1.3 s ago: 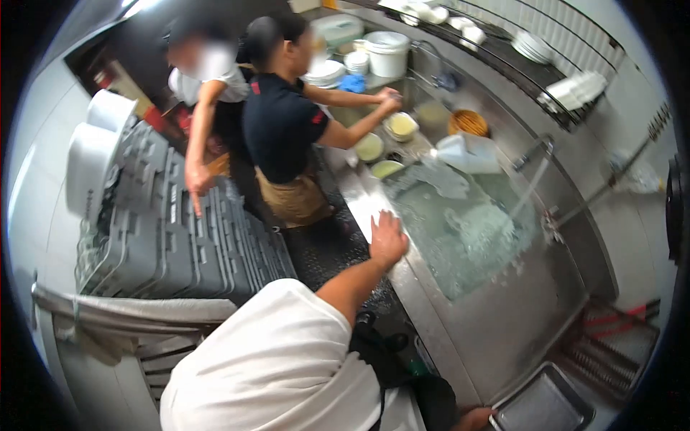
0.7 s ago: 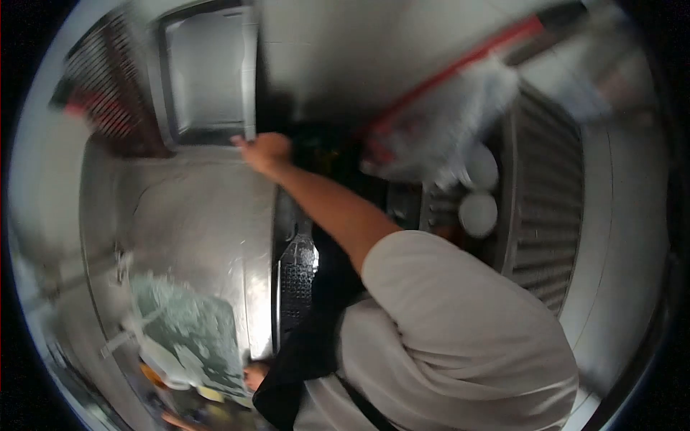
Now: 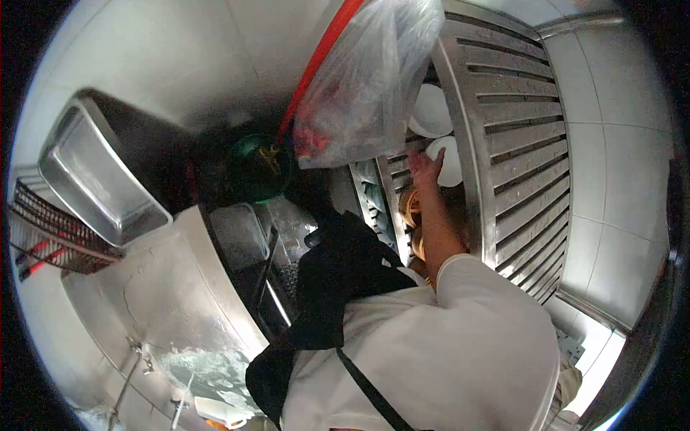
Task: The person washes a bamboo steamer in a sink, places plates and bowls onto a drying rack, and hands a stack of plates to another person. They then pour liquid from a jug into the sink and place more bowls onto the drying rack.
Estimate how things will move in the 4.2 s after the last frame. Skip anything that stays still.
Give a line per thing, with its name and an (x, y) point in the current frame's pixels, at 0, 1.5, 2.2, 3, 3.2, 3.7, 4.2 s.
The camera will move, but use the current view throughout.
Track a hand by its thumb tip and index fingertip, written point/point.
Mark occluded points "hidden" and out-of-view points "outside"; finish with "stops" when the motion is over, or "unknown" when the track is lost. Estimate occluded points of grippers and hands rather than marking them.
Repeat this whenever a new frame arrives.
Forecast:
stack of white bowls: (445, 162) (444, 162) (435, 181) (150, 385) (149, 428) outside outside
left hand: (211, 353)/(203, 352) (450, 125)/(444, 125) (416, 155)/(415, 151) (168, 390)/(135, 381) (162, 420)/(137, 411) outside/(166, 428) outside
right hand: (440, 148)/(416, 151) (453, 186)/(447, 183) (444, 211)/(445, 199) (163, 357)/(130, 337) (153, 419)/(121, 422) outside (206, 409)/(194, 398)

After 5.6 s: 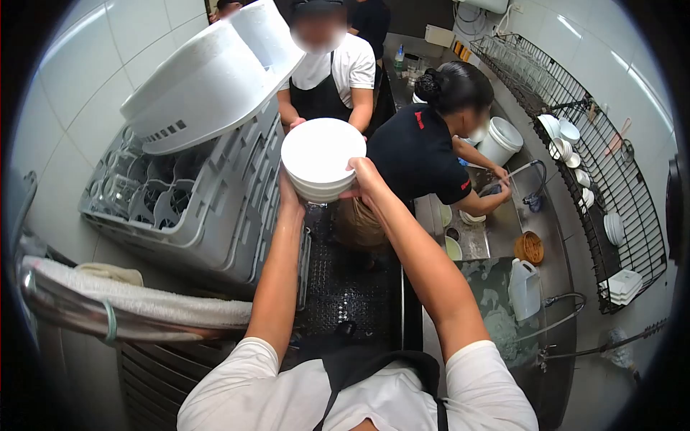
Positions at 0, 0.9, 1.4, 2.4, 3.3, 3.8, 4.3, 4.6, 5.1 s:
stack of white bowls: (323, 158) (309, 127) stops
left hand: (283, 158)/(298, 152) (300, 160)/(295, 160) (230, 210)/(231, 195) (215, 200)/(191, 197) unknown
right hand: (346, 166)/(344, 160) (369, 186)/(363, 193) (481, 398)/(481, 397) outside unknown

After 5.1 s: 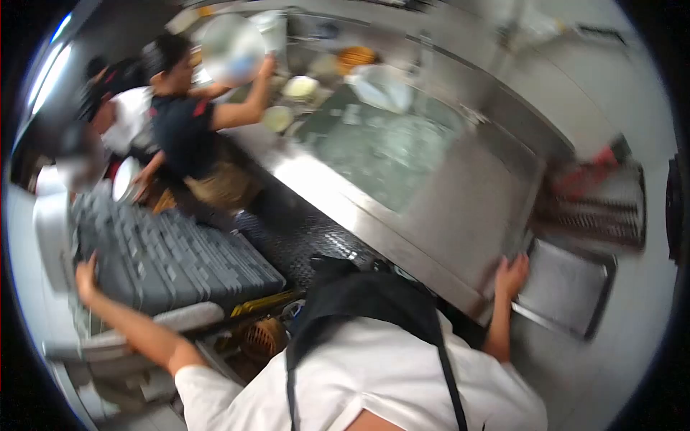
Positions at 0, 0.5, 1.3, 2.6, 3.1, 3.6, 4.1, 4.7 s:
right hand: (507, 260)/(521, 254) (484, 221)/(489, 212) (407, 205)/(406, 202) (322, 197)/(330, 182) (320, 202)/(328, 185) (318, 204)/(327, 181) (320, 199)/(327, 183) (322, 197)/(328, 184)

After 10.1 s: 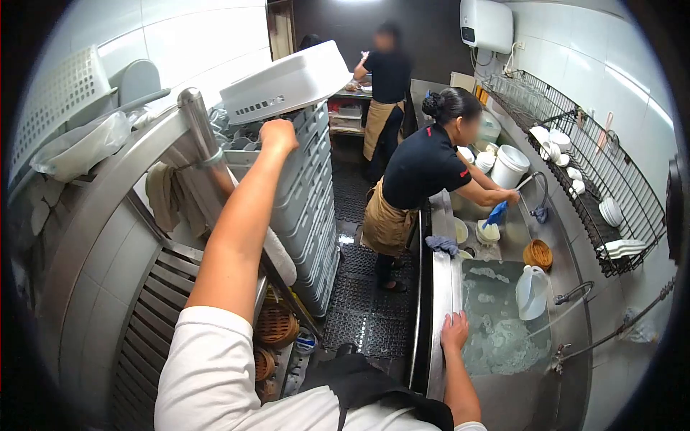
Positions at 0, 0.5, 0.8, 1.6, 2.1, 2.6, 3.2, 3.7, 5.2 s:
left hand: (292, 146)/(284, 137) (295, 146)/(283, 136) (296, 146)/(283, 135) (295, 144)/(284, 136) (294, 144)/(283, 135) (295, 143)/(284, 135) (294, 143)/(284, 136) (297, 143)/(285, 133) (297, 155)/(291, 151)
right hand: (449, 316)/(455, 314) (450, 317)/(455, 315) (451, 317)/(456, 315) (450, 317)/(457, 314) (449, 317)/(455, 314) (449, 317)/(456, 314) (449, 317)/(456, 314) (449, 317)/(456, 314) (251, 216)/(233, 183)

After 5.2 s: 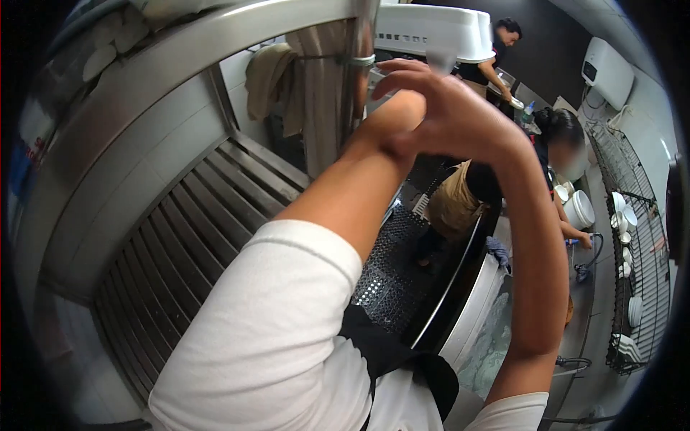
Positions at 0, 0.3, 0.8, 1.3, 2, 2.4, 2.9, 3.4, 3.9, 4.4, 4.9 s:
left hand: (420, 100)/(415, 94) (417, 100)/(413, 92) (417, 89)/(414, 79) stops
right hand: (400, 135)/(389, 92) (394, 151)/(380, 116) (404, 145)/(407, 140) (400, 154)/(406, 143) (474, 182)/(477, 190) (467, 317)/(481, 313) (458, 321)/(486, 314) stops

